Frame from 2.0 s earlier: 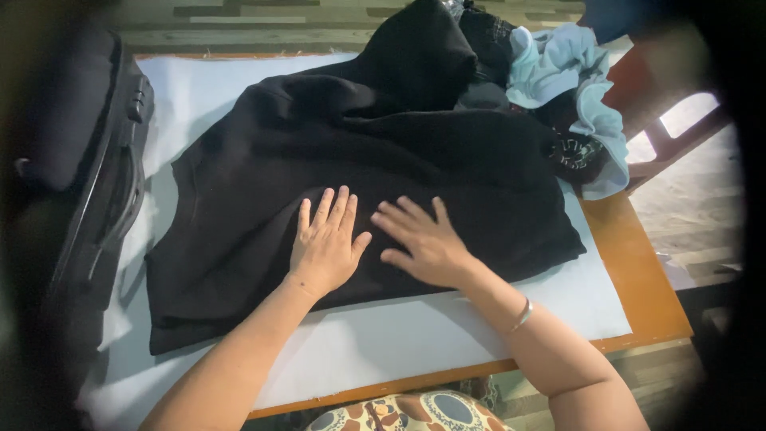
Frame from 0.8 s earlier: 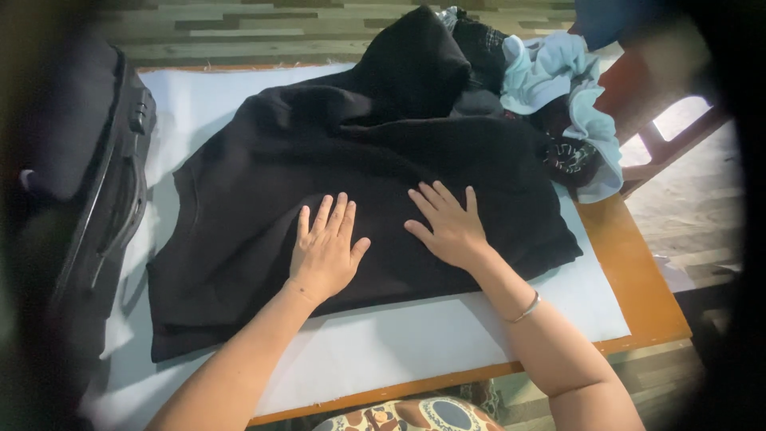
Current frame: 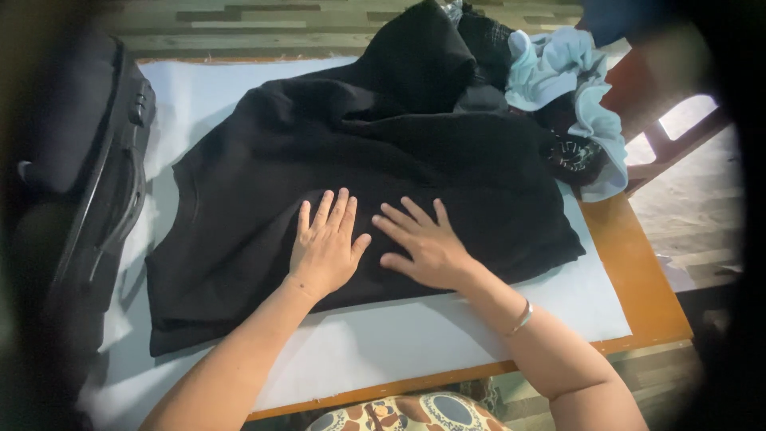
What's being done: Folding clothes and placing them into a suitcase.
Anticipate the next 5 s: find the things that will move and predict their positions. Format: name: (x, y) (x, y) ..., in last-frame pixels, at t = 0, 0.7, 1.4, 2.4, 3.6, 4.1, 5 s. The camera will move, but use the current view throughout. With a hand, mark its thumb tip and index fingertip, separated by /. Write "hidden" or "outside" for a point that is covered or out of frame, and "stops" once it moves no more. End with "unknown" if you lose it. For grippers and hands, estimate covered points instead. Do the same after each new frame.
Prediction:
right hand: (385, 258)/(383, 215) (404, 229)/(408, 192) (387, 256)/(386, 212) (388, 250)/(388, 208) (400, 237)/(404, 197) (398, 239)/(404, 199) (404, 230)/(410, 192)

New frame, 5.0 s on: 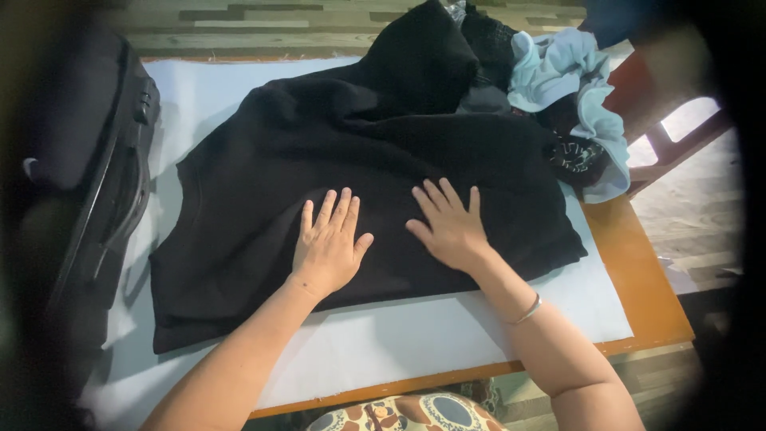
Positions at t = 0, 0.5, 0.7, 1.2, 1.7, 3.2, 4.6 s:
right hand: (406, 230)/(413, 192) (404, 235)/(409, 196) (388, 261)/(385, 217) stops

